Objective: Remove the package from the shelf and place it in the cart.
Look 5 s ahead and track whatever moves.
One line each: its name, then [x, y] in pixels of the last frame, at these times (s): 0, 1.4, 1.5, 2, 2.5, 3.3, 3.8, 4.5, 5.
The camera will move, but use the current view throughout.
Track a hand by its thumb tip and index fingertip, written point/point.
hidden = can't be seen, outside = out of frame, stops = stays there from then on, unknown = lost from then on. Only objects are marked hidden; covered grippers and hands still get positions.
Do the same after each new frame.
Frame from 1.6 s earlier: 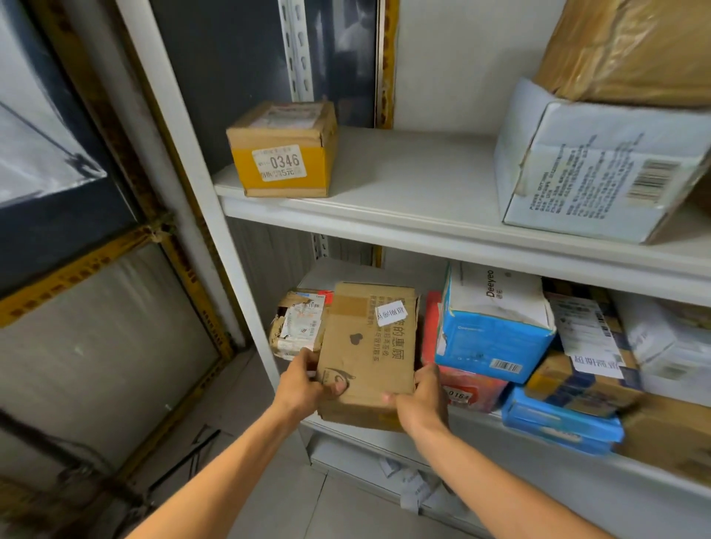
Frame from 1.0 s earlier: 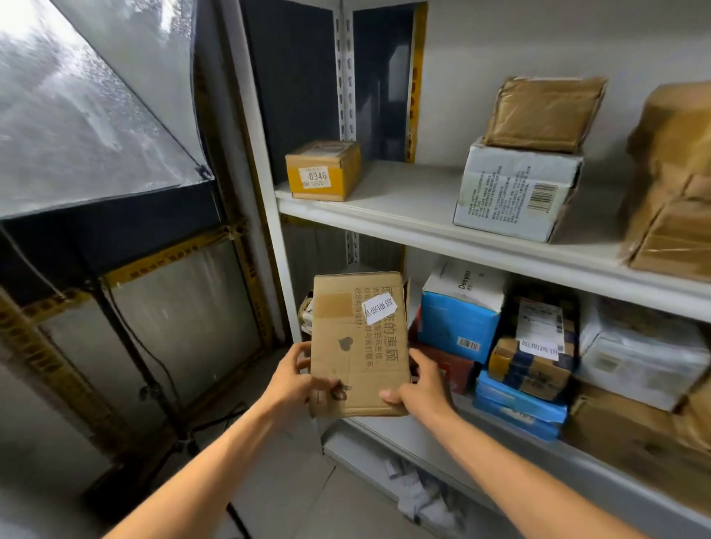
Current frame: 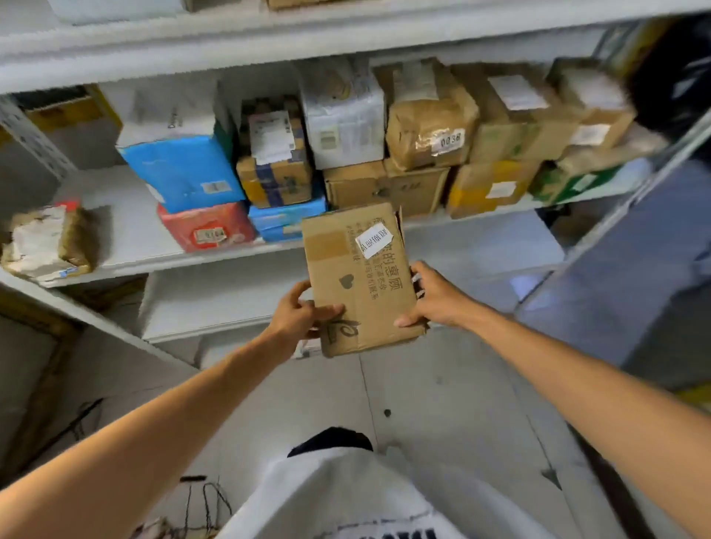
brown cardboard box with heart print: [361, 278] outside outside outside outside outside outside outside outside
left hand: [342, 312]/[326, 284] outside outside outside outside outside outside unknown
right hand: [394, 326]/[402, 282] outside outside outside outside outside outside unknown

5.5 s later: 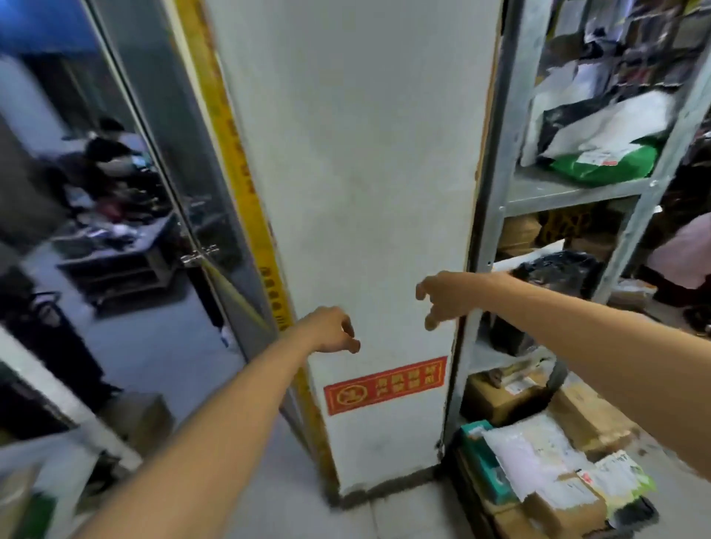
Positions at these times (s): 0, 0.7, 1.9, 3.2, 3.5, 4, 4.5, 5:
left hand: [360, 347]/[351, 336] outside unknown
right hand: [424, 327]/[418, 294] outside unknown

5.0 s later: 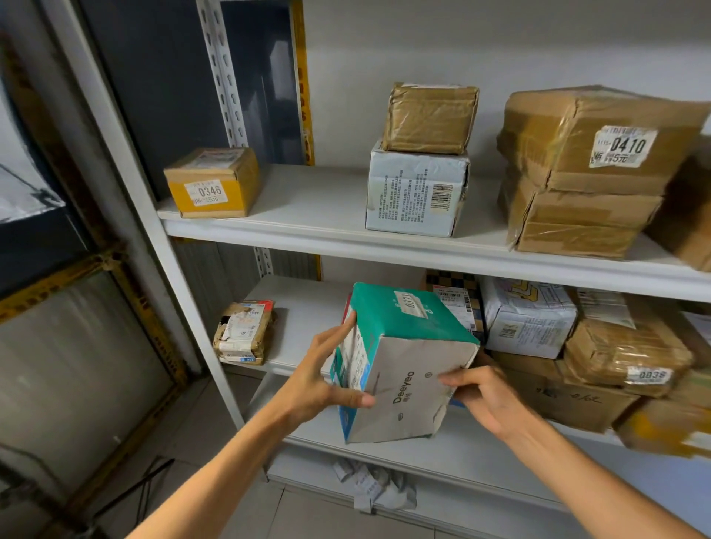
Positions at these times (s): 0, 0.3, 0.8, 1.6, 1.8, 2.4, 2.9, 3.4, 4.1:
teal, blue and white Deeyeo box: [401, 362] [402, 352] [400, 381] [402, 357] [425, 353] [653, 437] outside hidden hidden
left hand: [373, 398]/[353, 313] [384, 425]/[340, 316] [381, 388]/[356, 306] [371, 398]/[362, 343] [398, 399]/[382, 331] [597, 473]/[604, 391] outside unknown
right hand: [443, 387]/[435, 356] [446, 398]/[439, 346] [456, 383]/[442, 358] [436, 337]/[432, 347] [477, 367]/[448, 356] outside/[704, 455] unknown

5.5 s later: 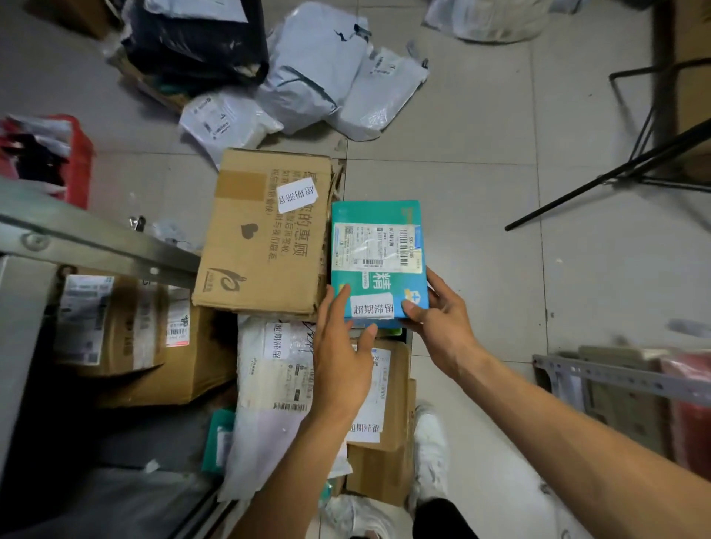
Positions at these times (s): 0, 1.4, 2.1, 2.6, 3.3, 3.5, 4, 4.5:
teal, blue and white Deeyeo box: [379, 262] [393, 276] [393, 276] hidden hidden hidden hidden hidden
left hand: [370, 326]/[350, 283] [370, 324]/[339, 250] unknown
right hand: [402, 303]/[416, 265] [498, 343]/[475, 246] unknown

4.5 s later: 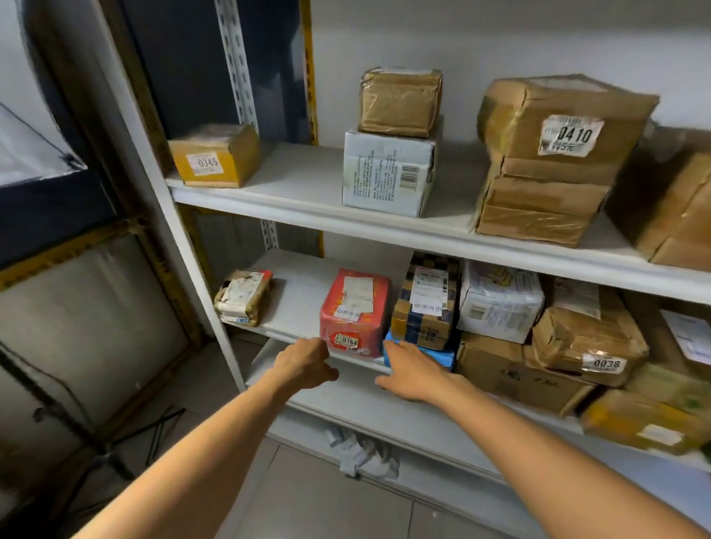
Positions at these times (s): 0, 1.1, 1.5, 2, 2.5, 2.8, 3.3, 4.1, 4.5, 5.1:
red box with white label: [355, 311] [354, 303] [343, 314] [344, 317] [335, 343] [362, 379] outside hidden hidden hidden
left hand: [337, 372]/[325, 356] [336, 325]/[332, 295] [329, 341]/[323, 309] [327, 344]/[326, 297] [314, 379]/[315, 325] [335, 426]/[339, 353] outside/[651, 526] unknown
right hand: [375, 377]/[384, 346] [348, 336]/[378, 313] [336, 351]/[362, 327] [334, 354]/[363, 319] [324, 390]/[355, 343] [351, 440]/[385, 378] outside unknown

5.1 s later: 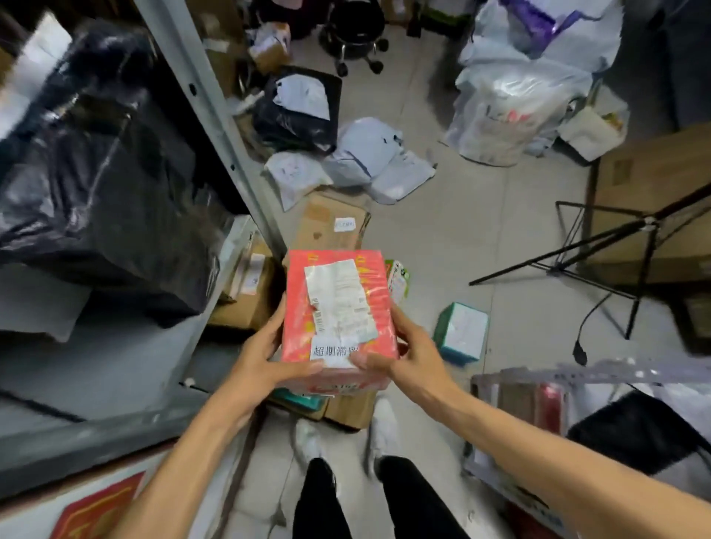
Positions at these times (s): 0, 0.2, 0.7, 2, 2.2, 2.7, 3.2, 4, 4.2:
red box with white label: [339, 318] [325, 319] [300, 320] [301, 330] [301, 330] [301, 330] [301, 330] hidden hidden
left hand: [330, 368]/[302, 296] [305, 349]/[294, 300] [278, 351]/[272, 316] [285, 291]/[286, 276] [284, 220]/[288, 211] [74, 343]/[95, 311] unknown
right hand: [355, 361]/[370, 299] [341, 348]/[351, 308] [308, 353]/[322, 321] [363, 305]/[359, 281] [373, 248]/[375, 209] [369, 330]/[383, 267] unknown

